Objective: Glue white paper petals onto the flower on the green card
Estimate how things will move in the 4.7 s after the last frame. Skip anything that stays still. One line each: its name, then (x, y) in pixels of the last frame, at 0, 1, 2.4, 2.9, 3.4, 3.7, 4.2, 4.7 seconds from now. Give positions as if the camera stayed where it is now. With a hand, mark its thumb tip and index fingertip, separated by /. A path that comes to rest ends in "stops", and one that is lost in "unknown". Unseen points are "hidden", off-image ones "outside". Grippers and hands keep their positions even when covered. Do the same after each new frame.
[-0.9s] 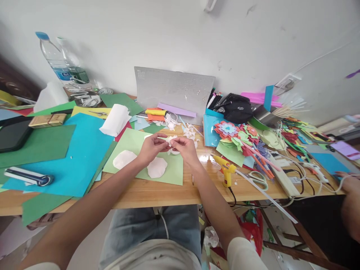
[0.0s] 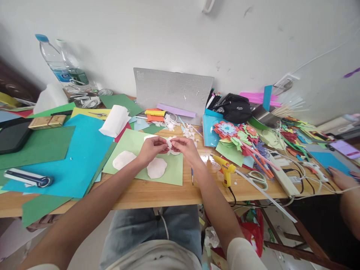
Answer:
small white paper petal: (169, 143) (169, 143) (184, 134) (193, 131) hidden hidden hidden hidden
small white paper petal: hidden hidden hidden hidden hidden hidden (149, 118) (173, 138)
left hand: (171, 145)/(167, 145) (169, 144)/(167, 143) (159, 132)/(159, 131) (139, 119)/(136, 117) (136, 119)/(138, 117) (137, 124)/(138, 123) (148, 121)/(150, 125) (176, 140)/(175, 142)
right hand: (171, 142)/(170, 142) (171, 143)/(171, 141) (185, 134)/(184, 135) (195, 132)/(192, 133) (196, 132)/(192, 133) (195, 131)/(193, 132) (192, 130)/(189, 131) (175, 137)/(174, 136)

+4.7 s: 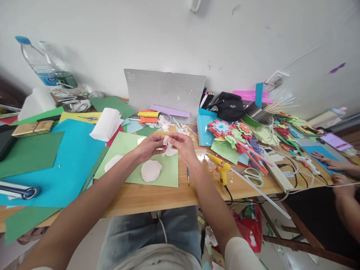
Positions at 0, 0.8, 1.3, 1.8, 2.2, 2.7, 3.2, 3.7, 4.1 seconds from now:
small white paper petal: (166, 140) (164, 144) stops
left hand: (169, 142)/(169, 144) (166, 147)/(165, 149) (164, 146)/(161, 147) (162, 144)/(160, 144) (160, 143)/(159, 143) (161, 145)/(159, 139) (164, 148)/(159, 143) (164, 148)/(160, 143) (163, 146)/(161, 147)
right hand: (168, 139)/(167, 138) (165, 144)/(166, 143) (166, 143)/(167, 142) (166, 145)/(164, 143) (166, 147)/(161, 146) (168, 146)/(163, 146) (162, 147)/(163, 148) (162, 147)/(162, 147) (163, 145)/(163, 144)

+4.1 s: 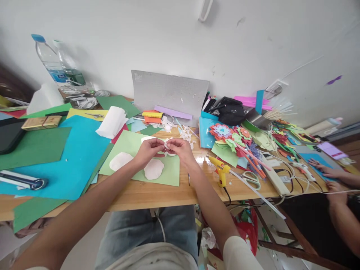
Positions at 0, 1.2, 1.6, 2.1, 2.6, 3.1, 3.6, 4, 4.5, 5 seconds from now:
small white paper petal: (166, 145) (166, 144) (166, 145) (167, 145) (189, 130) (184, 127) hidden hidden hidden hidden
left hand: (167, 146)/(165, 146) (167, 146)/(164, 144) (167, 144)/(164, 146) (167, 144)/(165, 147) (160, 139)/(159, 143) (158, 138)/(158, 143) (157, 138)/(157, 142) (165, 142)/(166, 142) (165, 143)/(164, 143) (165, 143)/(163, 145)
right hand: (167, 145)/(166, 143) (167, 144)/(167, 145) (167, 144)/(167, 144) (167, 144)/(167, 146) (191, 130)/(189, 132) (187, 125)/(185, 126) (179, 123)/(177, 125) (165, 143)/(166, 144) (166, 146)/(167, 146) (167, 146)/(167, 146)

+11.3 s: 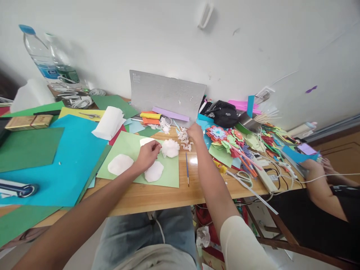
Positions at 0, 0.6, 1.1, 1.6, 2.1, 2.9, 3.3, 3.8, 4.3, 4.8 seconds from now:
small white paper petal: hidden (167, 127) (171, 129) (169, 145) (169, 146) (167, 148) (167, 146) (169, 148) stops
left hand: (161, 146)/(160, 150) (160, 146)/(160, 150) (160, 139)/(161, 144) (165, 145)/(163, 143) (169, 148)/(166, 147) (167, 146)/(165, 146) (167, 146)/(165, 144) (169, 149)/(167, 145) (171, 153)/(166, 145) (171, 152)/(167, 150)
right hand: (189, 131)/(190, 129) (172, 127)/(170, 127) (173, 128)/(171, 130) (171, 143)/(169, 138) (171, 145)/(170, 144) (171, 150)/(167, 149) (173, 148)/(168, 147) (168, 150)/(169, 152) stops

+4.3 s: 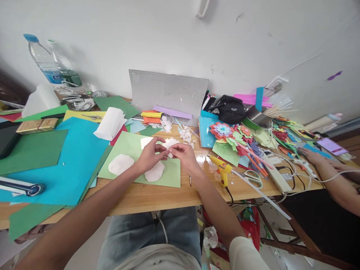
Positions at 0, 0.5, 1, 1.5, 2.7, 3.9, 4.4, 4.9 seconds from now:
small white paper petal: (169, 151) (169, 150) (169, 150) (168, 149) (189, 128) hidden hidden hidden
small white paper petal: hidden hidden hidden hidden hidden (171, 128) (167, 141) (179, 135)
left hand: (171, 152)/(165, 144) (170, 152)/(167, 149) (169, 151)/(168, 150) (167, 147)/(165, 146) (162, 143)/(161, 145) (159, 139)/(161, 140) (165, 142)/(163, 145) (153, 126)/(153, 129)
right hand: (169, 149)/(169, 151) (170, 149)/(170, 149) (173, 149)/(171, 149) (173, 148)/(169, 146) (190, 128)/(189, 128) (171, 126)/(171, 129) (168, 139)/(168, 141) (179, 135)/(180, 136)

